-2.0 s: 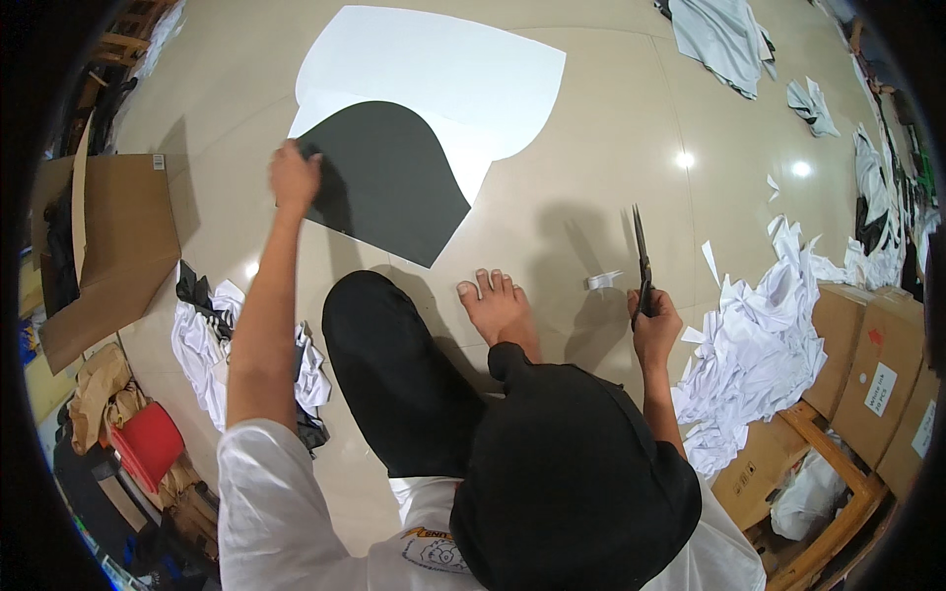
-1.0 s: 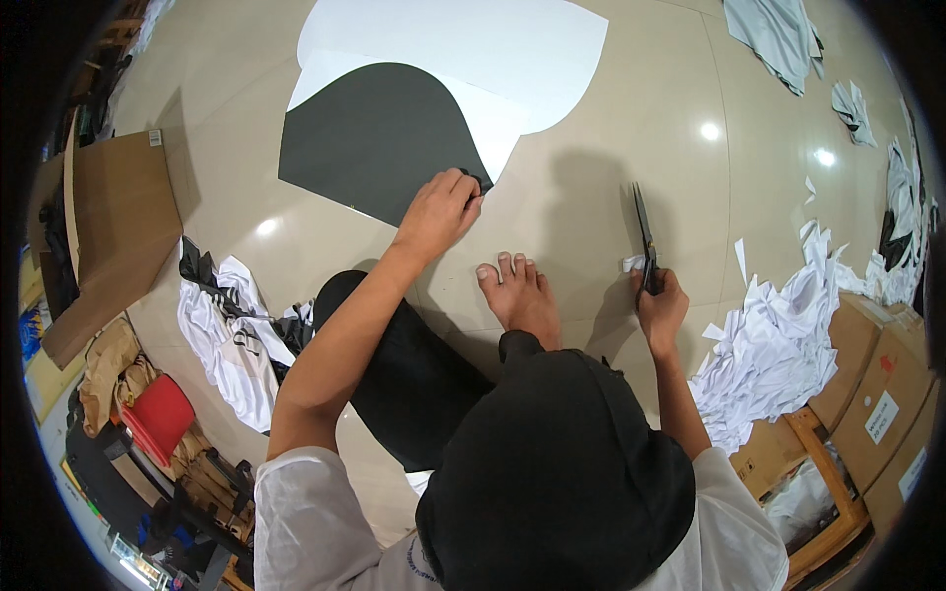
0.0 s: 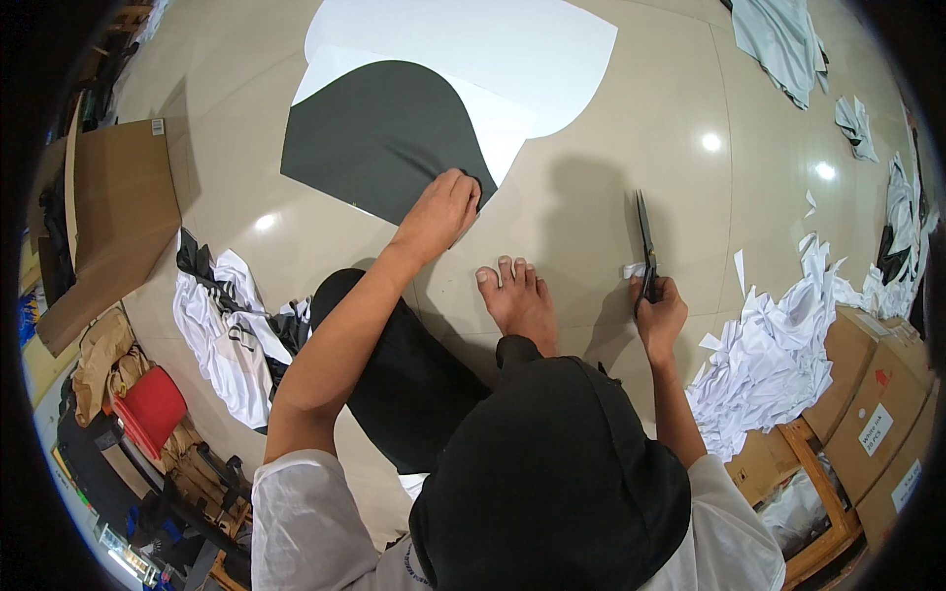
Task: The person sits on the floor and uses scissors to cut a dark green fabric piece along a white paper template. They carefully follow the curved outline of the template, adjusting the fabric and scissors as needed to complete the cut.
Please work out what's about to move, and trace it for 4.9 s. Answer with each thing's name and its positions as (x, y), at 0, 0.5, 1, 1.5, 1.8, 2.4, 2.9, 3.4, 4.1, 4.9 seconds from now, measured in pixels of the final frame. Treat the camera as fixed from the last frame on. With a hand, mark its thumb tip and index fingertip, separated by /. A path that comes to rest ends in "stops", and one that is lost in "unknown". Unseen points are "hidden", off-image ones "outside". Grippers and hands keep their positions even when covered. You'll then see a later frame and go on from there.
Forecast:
black tailor's scissors: (649, 253) (649, 253) (626, 241) (624, 239) (621, 238) (621, 239) (621, 239) (572, 249) (544, 244) (534, 233)
left hand: (473, 201)/(471, 194) (485, 189)/(484, 153) (493, 189)/(486, 181) (491, 184)/(485, 184) (492, 182)/(486, 180) (489, 183)/(485, 178) (485, 183)/(485, 157) (502, 173)/(482, 125) (424, 126)/(385, 102) unknown
right hand: (636, 279)/(652, 294) (634, 280)/(647, 291) (617, 275)/(629, 281) (615, 273)/(626, 279) (614, 272)/(625, 280) (612, 271)/(627, 281) (613, 270)/(627, 280) (569, 287)/(590, 294) (545, 278)/(565, 293) (538, 266)/(555, 279)

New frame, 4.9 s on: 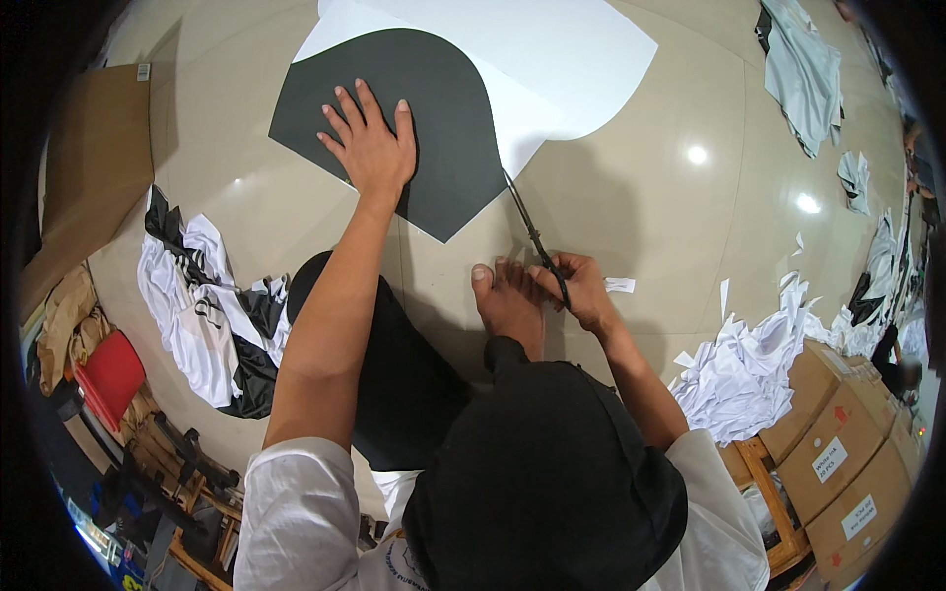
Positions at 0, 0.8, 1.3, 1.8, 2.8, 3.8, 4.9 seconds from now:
right hand: (534, 269)/(548, 284) (528, 268)/(547, 284) (525, 268)/(543, 284) (524, 268)/(540, 284) (524, 271)/(539, 284) (524, 274)/(534, 291) (514, 262)/(524, 277)

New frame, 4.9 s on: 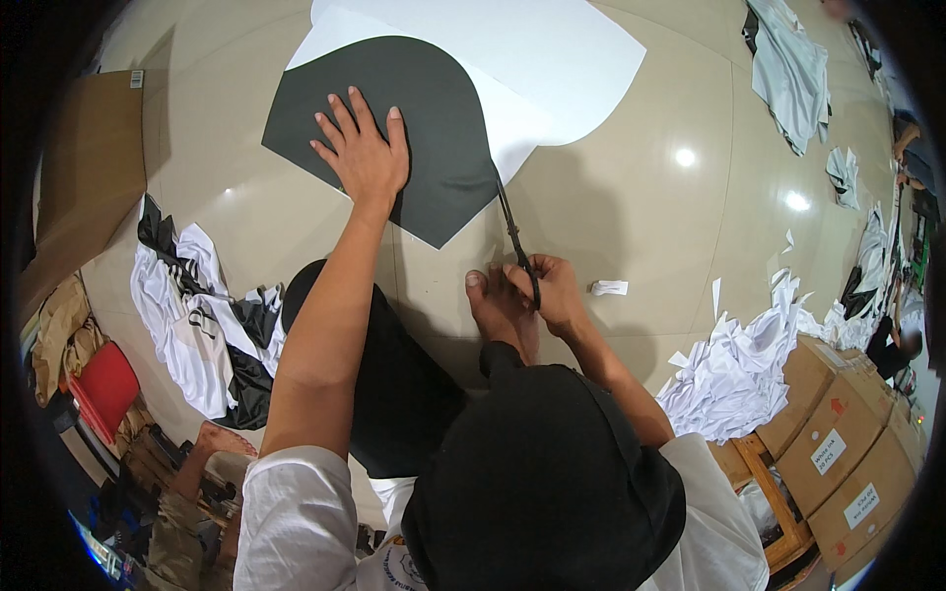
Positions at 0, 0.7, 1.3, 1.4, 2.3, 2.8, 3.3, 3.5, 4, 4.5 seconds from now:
black tailor's scissors: (513, 232) (510, 235) (505, 214) (505, 214) (503, 213) (499, 199) (497, 201) (500, 199) (497, 182) (496, 181)
right hand: (508, 267)/(518, 282) (504, 272)/(511, 286) (498, 250)/(508, 268) (498, 250)/(507, 267) (495, 250)/(501, 267) (490, 234)/(498, 251) (488, 240)/(497, 254) (489, 235)/(497, 253) (486, 216)/(494, 237) (485, 213)/(493, 234)

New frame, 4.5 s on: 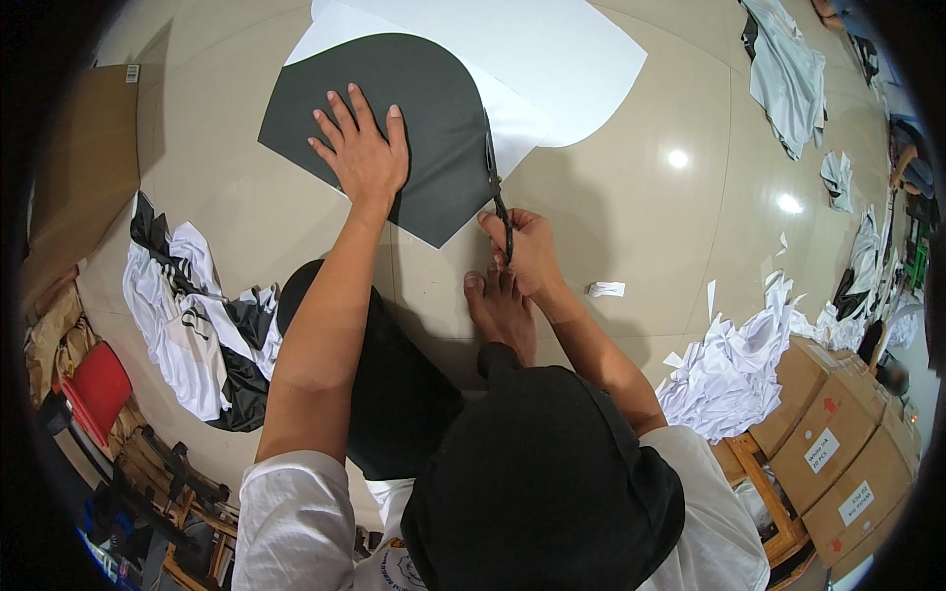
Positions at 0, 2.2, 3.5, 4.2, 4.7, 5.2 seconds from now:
black tailor's scissors: (495, 182) (494, 154) (496, 141) (500, 126) (504, 124) (501, 109)
right hand: (484, 214)/(492, 235) (483, 188)/(497, 204) (488, 177)/(505, 189) (496, 160)/(516, 176) (504, 162)/(522, 175) (502, 143)/(527, 157)

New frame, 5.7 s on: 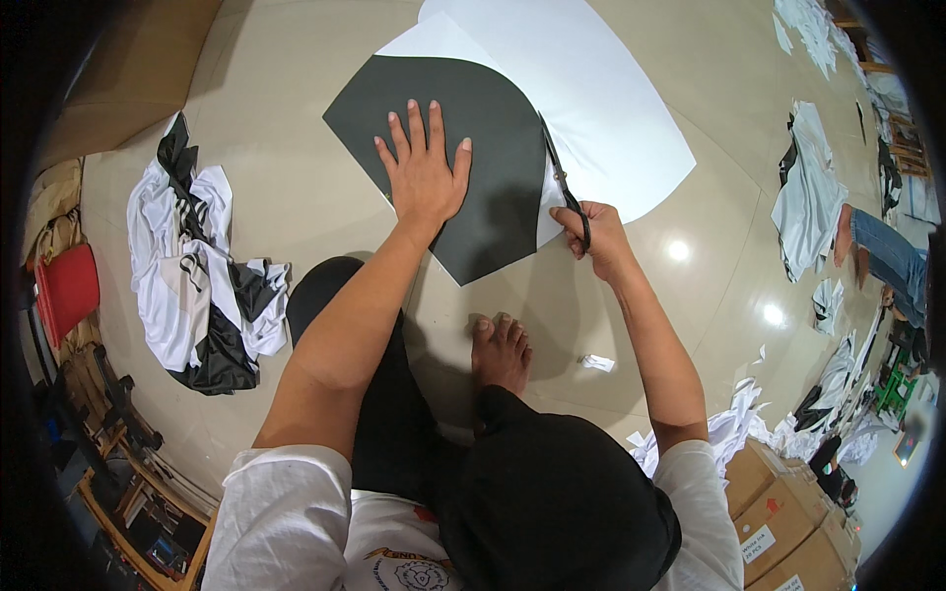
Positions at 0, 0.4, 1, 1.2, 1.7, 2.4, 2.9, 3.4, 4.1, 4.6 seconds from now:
black tailor's scissors: (560, 176) (564, 175) (562, 161) (561, 161) (563, 157) (563, 151) (564, 146) (560, 138) (562, 138) (558, 128)
right hand: (553, 212)/(571, 225) (559, 209)/(577, 223) (557, 196)/(575, 209) (559, 198)/(578, 210) (560, 191)/(581, 205) (563, 188)/(583, 197) (564, 180)/(587, 193) (562, 173)/(585, 184) (567, 175)/(589, 184) (561, 160)/(585, 174)

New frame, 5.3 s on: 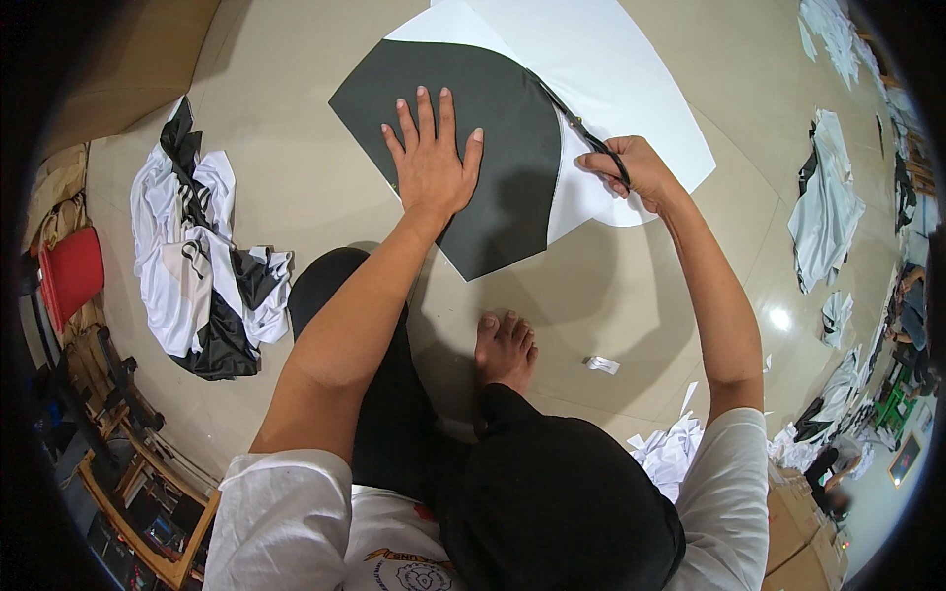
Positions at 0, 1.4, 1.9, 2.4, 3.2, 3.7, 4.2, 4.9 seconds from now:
black tailor's scissors: (575, 121) (569, 103) (567, 98) (571, 99) (561, 85) (565, 84) (559, 79) (560, 75)
right hand: (581, 160)/(606, 172) (578, 138)/(608, 153) (579, 134)/(605, 145) (586, 138)/(609, 145) (576, 119)/(604, 129) (582, 120)/(609, 127) (574, 110)/(603, 120) (579, 107)/(609, 113)

